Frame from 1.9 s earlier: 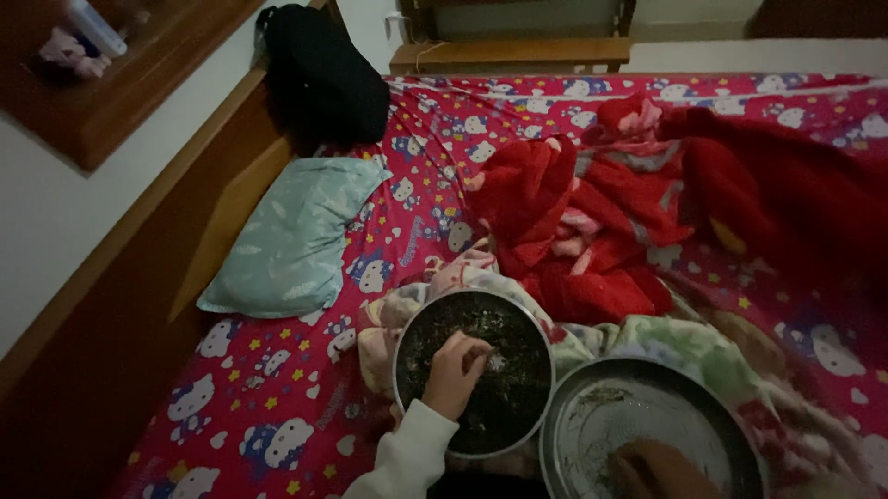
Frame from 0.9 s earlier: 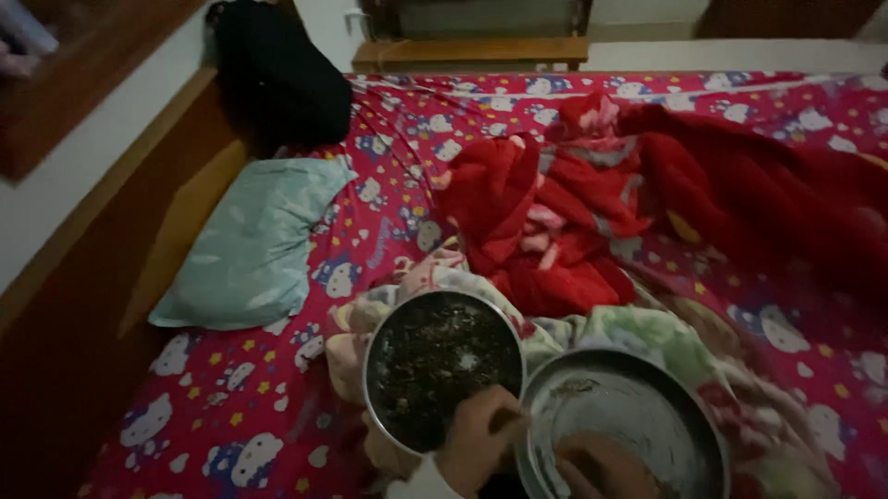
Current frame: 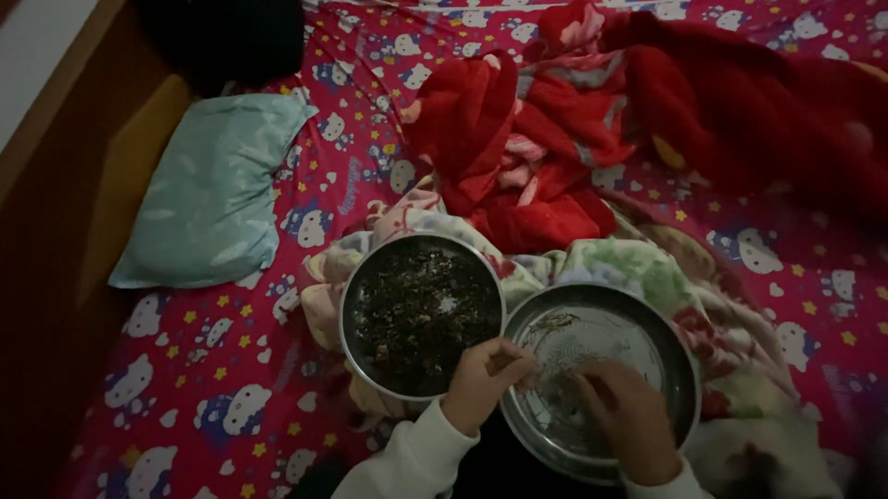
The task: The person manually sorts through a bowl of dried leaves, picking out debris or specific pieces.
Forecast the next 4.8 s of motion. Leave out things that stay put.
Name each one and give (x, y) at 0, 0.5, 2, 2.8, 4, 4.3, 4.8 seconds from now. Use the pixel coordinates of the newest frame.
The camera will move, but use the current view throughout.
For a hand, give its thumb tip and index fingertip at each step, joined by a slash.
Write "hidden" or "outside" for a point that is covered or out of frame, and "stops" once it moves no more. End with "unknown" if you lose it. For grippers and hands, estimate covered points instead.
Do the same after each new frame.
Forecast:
small dried leaf stem: (536, 366) (550, 376) (556, 378) (550, 387) hidden hidden hidden
left hand: (525, 357)/(527, 363) (542, 375)/(545, 378) (546, 383)/(548, 380) (545, 394)/(541, 387) (419, 297)/(409, 281) (414, 298)/(410, 290) (412, 286)/(407, 285)
right hand: (580, 380)/(583, 369) (547, 395)/(556, 379) (563, 386)/(568, 381) (558, 394)/(562, 392) (555, 395)/(557, 393) (557, 395)/(555, 390) (553, 394)/(553, 387)

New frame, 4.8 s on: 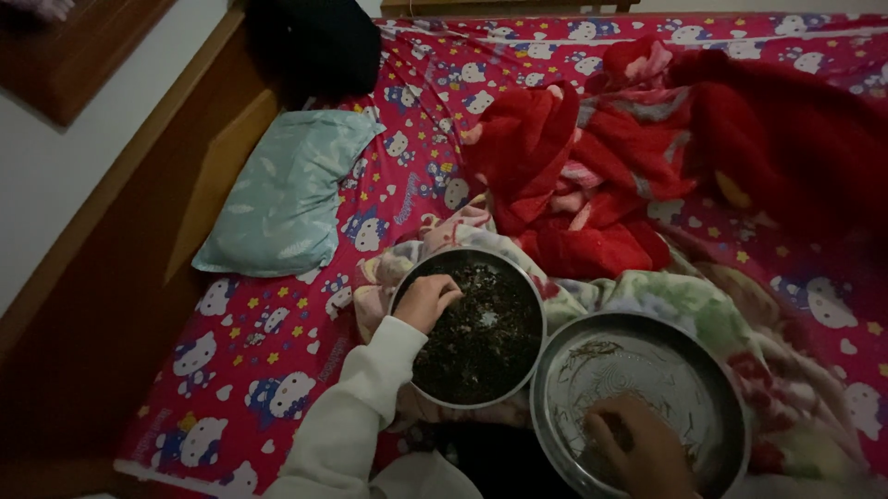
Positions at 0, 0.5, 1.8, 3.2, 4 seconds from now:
small dried leaf stem: hidden (467, 294) (585, 423) hidden hidden
left hand: (459, 294)/(454, 292) (467, 293)/(454, 300) (585, 428)/(576, 420) (463, 292)/(458, 283) (460, 287)/(457, 282)

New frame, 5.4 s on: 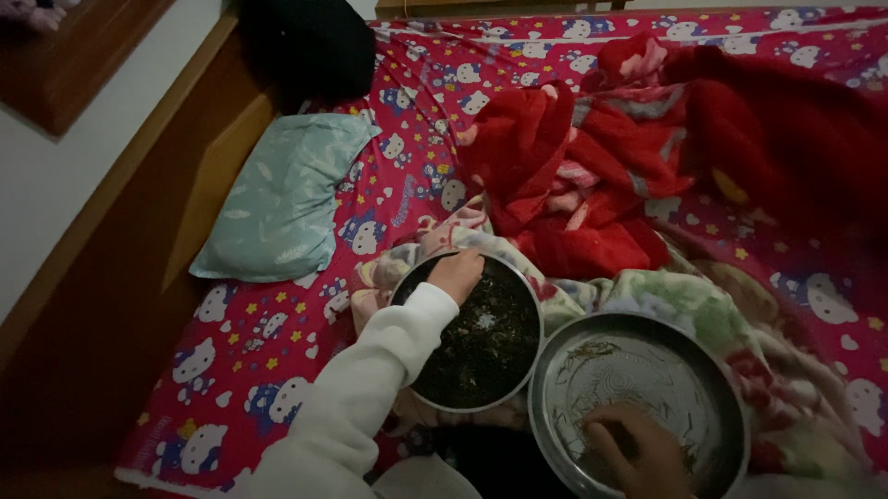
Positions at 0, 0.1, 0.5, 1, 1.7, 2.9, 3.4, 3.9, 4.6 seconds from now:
left hand: (475, 272)/(475, 268) (476, 271)/(476, 268) (475, 269)/(474, 269) (473, 272)/(476, 271) (469, 277)/(471, 272) (473, 319)/(470, 303) (493, 289)/(492, 284) (496, 288)/(501, 281) (491, 287)/(493, 284)

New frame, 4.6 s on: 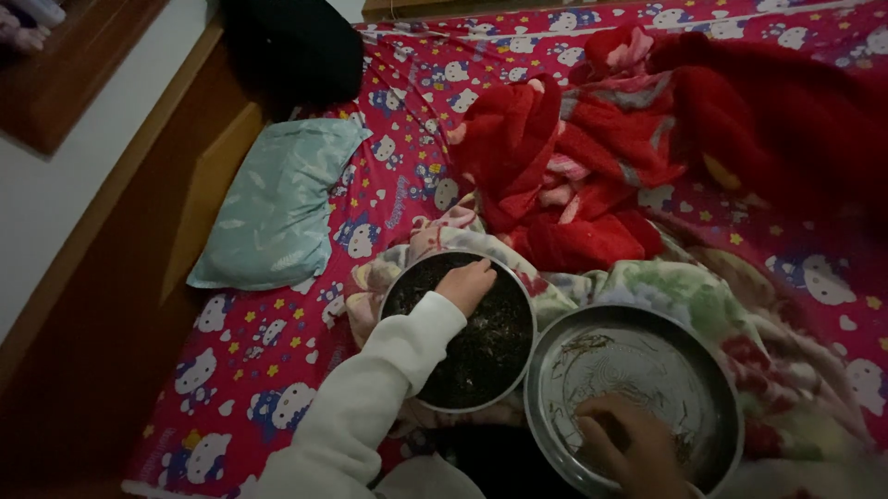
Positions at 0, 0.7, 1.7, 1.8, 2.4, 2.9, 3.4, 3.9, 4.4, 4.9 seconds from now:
left hand: (484, 284)/(485, 281) (486, 289)/(487, 287) (473, 301)/(469, 290) (473, 303)/(469, 289) (470, 309)/(463, 301) (468, 305)/(468, 297) (456, 309)/(457, 301) (465, 306)/(466, 303) (468, 303)/(467, 297) (473, 298)/(473, 296)

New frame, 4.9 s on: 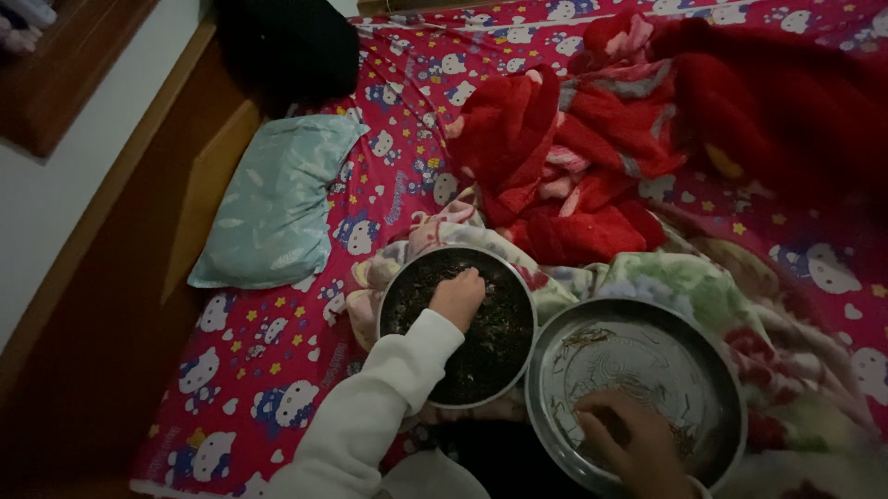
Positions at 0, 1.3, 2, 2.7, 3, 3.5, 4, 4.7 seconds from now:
small dried leaf stem: hidden (469, 302) (570, 411) hidden hidden hidden hidden hidden
left hand: (473, 294)/(474, 291) (471, 312)/(466, 299) (564, 436)/(570, 423) (508, 358)/(505, 357) (468, 321)/(459, 306) (453, 310)/(453, 307) (462, 315)/(459, 304) (478, 317)/(470, 308)
right hand: (589, 413)/(584, 405) (587, 413)/(583, 408) (569, 430)/(572, 424) (584, 421)/(589, 418) (590, 416)/(595, 408) (586, 416)/(594, 411) (585, 416)/(591, 408) (583, 416)/(587, 407)

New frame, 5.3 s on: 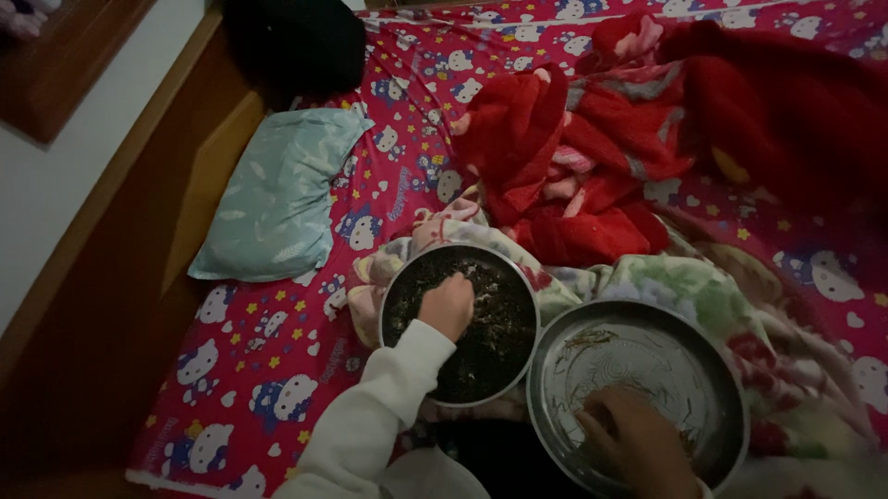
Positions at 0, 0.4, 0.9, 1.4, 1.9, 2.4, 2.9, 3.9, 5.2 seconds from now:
left hand: (470, 295)/(465, 294) (445, 273)/(434, 272) (461, 279)/(453, 273) (452, 281)/(450, 274) (452, 281)/(453, 272) (461, 275)/(453, 268) (472, 322)/(469, 318) (540, 405)/(532, 393) (453, 338)/(437, 322)
right hand: (584, 417)/(589, 409) (583, 417)/(588, 412) (583, 417)/(589, 411) (583, 416)/(587, 410) (582, 416)/(587, 415) (582, 415)/(588, 411) (577, 417)/(585, 408) (584, 420)/(584, 413) (611, 407)/(605, 395)

